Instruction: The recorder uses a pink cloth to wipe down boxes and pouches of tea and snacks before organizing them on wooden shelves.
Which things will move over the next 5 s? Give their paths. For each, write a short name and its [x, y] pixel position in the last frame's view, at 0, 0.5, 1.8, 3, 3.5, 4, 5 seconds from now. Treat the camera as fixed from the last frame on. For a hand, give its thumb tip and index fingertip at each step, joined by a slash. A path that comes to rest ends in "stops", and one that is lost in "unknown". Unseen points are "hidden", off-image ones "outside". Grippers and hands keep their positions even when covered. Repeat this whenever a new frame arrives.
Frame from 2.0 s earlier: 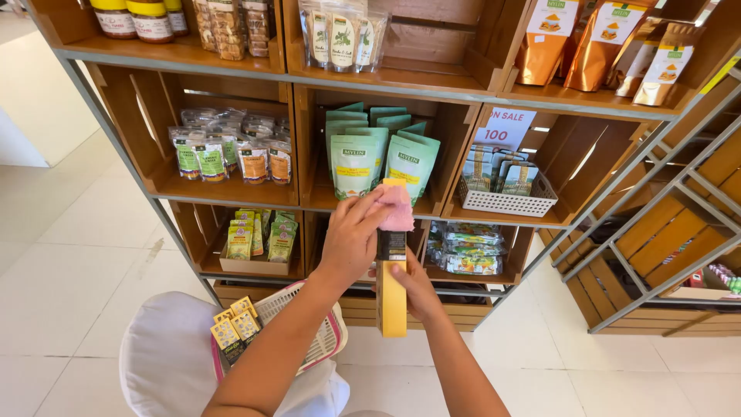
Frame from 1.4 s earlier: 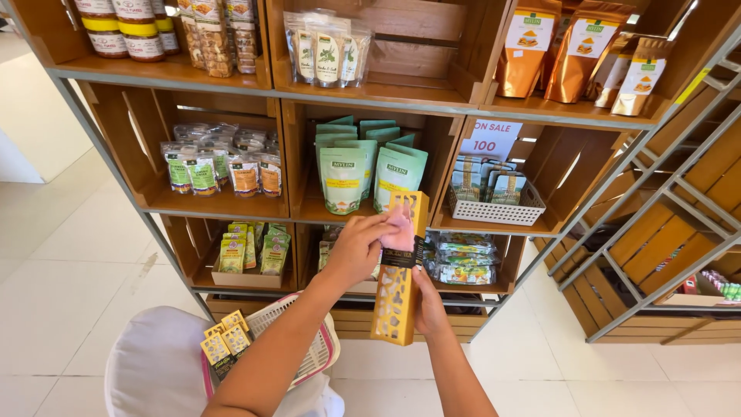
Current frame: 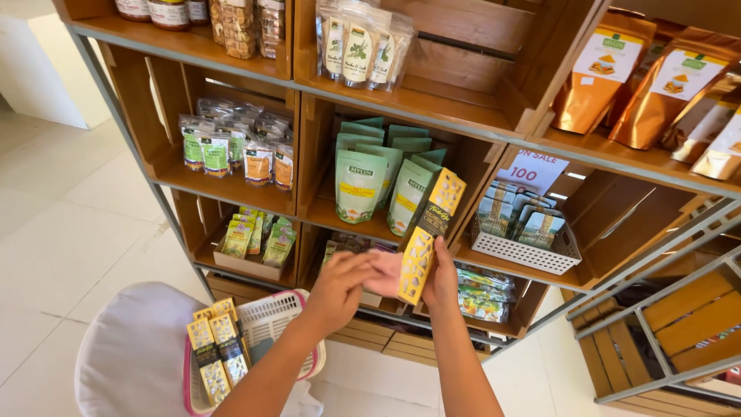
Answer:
pink cloth: [384, 273] [368, 167] [398, 236] [446, 75] [458, 72] [459, 68] [452, 87]
long yellow box with black band: [431, 235] [381, 230] [482, 175] [514, 32] [500, 27] stops
left hand: [357, 277]/[383, 280] [348, 181]/[365, 171] [392, 226]/[377, 194] [447, 75]/[465, 57] [466, 69]/[471, 43] [469, 65]/[472, 41] [454, 77]/[466, 74]
right hand: [439, 237]/[429, 240] [414, 226]/[380, 236] [469, 194]/[487, 176] [508, 54]/[539, 33] [507, 42]/[514, 43] [494, 61]/[514, 43] [476, 85]/[494, 69]

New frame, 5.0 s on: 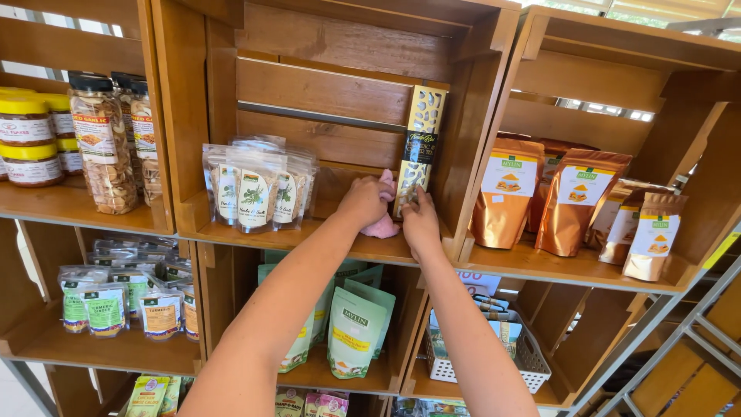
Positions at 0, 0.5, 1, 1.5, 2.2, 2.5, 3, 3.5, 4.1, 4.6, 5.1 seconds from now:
pink cloth: [383, 208] [385, 185] [305, 320] outside outside outside outside outside outside outside outside
long yellow box with black band: [419, 151] [426, 151] [432, 171] stops
left hand: [383, 200]/[394, 195] [382, 186]/[391, 172] [297, 320]/[306, 290] outside/[197, 411] outside outside outside outside outside outside outside
right hand: [406, 207]/[421, 188] [412, 206]/[422, 185] [400, 235]/[406, 213] outside outside outside outside outside outside outside outside

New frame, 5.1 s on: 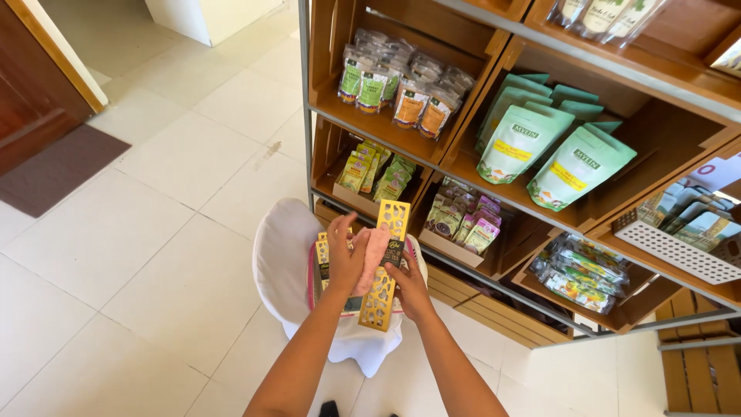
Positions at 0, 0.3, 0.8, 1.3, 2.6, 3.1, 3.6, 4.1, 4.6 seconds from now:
pink cloth: [370, 257] [422, 255] [520, 219] [573, 213] [528, 219] [523, 215] [544, 218] [554, 197] [541, 175]
long yellow box with black band: [384, 263] [424, 258] [513, 257] [529, 267] [544, 210] [551, 211] [522, 218] [525, 237] [533, 236]
left hand: [365, 231]/[356, 213] [412, 239]/[423, 232] [521, 231]/[509, 202] [563, 232]/[566, 209] [520, 242]/[523, 221] [519, 235]/[519, 210] [536, 240]/[540, 216] [545, 224]/[549, 197] [538, 186]/[532, 160]
right hand: [385, 264]/[398, 251] [426, 256]/[436, 245] [516, 258]/[519, 244] [530, 267]/[531, 247] [546, 217]/[548, 208] [568, 212]/[554, 206] [541, 218]/[526, 208] [533, 233]/[532, 219] [537, 233]/[532, 214]

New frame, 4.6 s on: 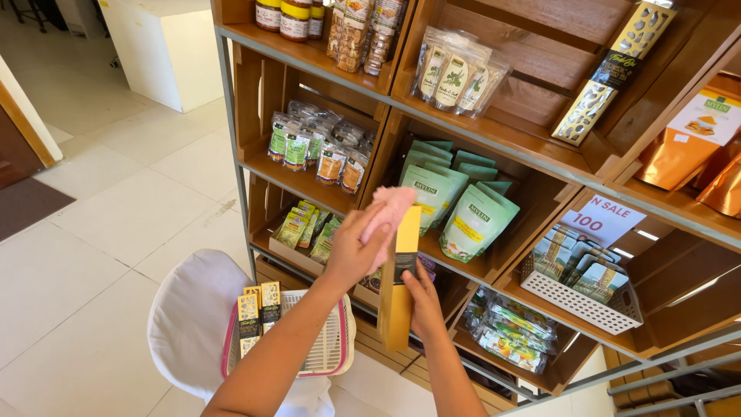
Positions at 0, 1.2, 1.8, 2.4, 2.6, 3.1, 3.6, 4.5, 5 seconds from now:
pink cloth: [389, 215] [410, 264] [395, 253] [404, 233] [400, 211] [388, 199] [393, 211] [375, 257] [380, 232]
long yellow box with black band: [399, 273] [432, 251] [440, 241] [410, 258] [404, 262] [402, 261] [403, 271] [439, 238] [405, 266]
left hand: [385, 225]/[383, 202] [402, 287]/[410, 265] [386, 278]/[394, 254] [396, 257]/[400, 231] [394, 237]/[396, 210] [386, 209]/[384, 186] [387, 228]/[387, 204] [369, 281]/[376, 251] [375, 252]/[375, 225]
right hand: [405, 271]/[412, 255] [444, 241]/[437, 236] [462, 234]/[448, 235] [422, 245]/[416, 234] [411, 255]/[407, 242] [420, 254]/[413, 243] [417, 253]/[405, 260] [461, 231]/[448, 234] [427, 253]/[411, 256]

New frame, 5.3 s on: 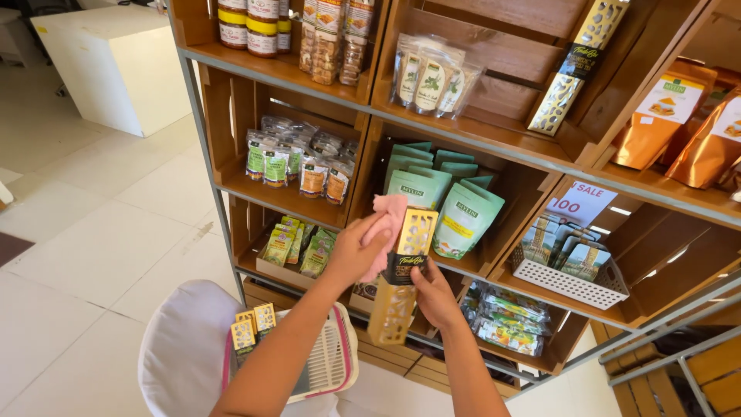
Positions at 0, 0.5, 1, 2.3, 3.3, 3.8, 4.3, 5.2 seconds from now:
pink cloth: [384, 228] [445, 226] [438, 252] [466, 153] [511, 123] [519, 124] [513, 123] [405, 241]
long yellow box with black band: [403, 275] [453, 255] [485, 234] [533, 148] [577, 64] [579, 57] [583, 57] [576, 72]
left hand: [388, 235]/[385, 213] [442, 224]/[441, 212] [439, 260]/[432, 239] [462, 167]/[475, 146] [547, 96]/[534, 86] [544, 98]/[534, 87] [538, 94]/[534, 81] [403, 238]/[404, 220]
right hand: [411, 267]/[414, 248] [448, 272]/[456, 245] [488, 234]/[494, 230] [521, 168]/[548, 137] [576, 75]/[602, 51] [556, 86]/[576, 66] [556, 94]/[580, 69] [413, 241]/[415, 230]

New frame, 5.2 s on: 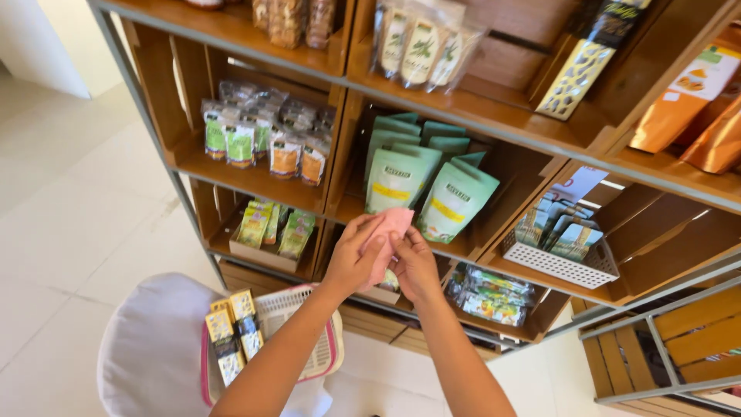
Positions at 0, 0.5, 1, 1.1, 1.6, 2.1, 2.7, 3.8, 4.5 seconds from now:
pink cloth: [386, 237] [285, 322] [208, 351] [206, 347] [213, 340] [212, 330] [246, 304] [286, 328] [323, 327]
long yellow box with black band: [247, 324] [247, 324] [247, 324] [247, 324] [248, 322] [254, 325] [294, 320] [336, 296] [359, 281]
left hand: [383, 239]/[384, 217] [290, 320]/[282, 303] [206, 342]/[202, 339] [202, 338]/[199, 337] [211, 333]/[210, 330] [206, 321]/[208, 318] [245, 308]/[250, 295] [288, 322]/[295, 294] [314, 351]/[326, 318]
right hand: [395, 235]/[397, 221] [299, 306]/[301, 295] [266, 340]/[268, 331] [257, 340]/[261, 331] [247, 326]/[268, 312] [247, 333]/[267, 315] [289, 339]/[306, 314] [352, 294]/[348, 282] [371, 282]/[377, 270]

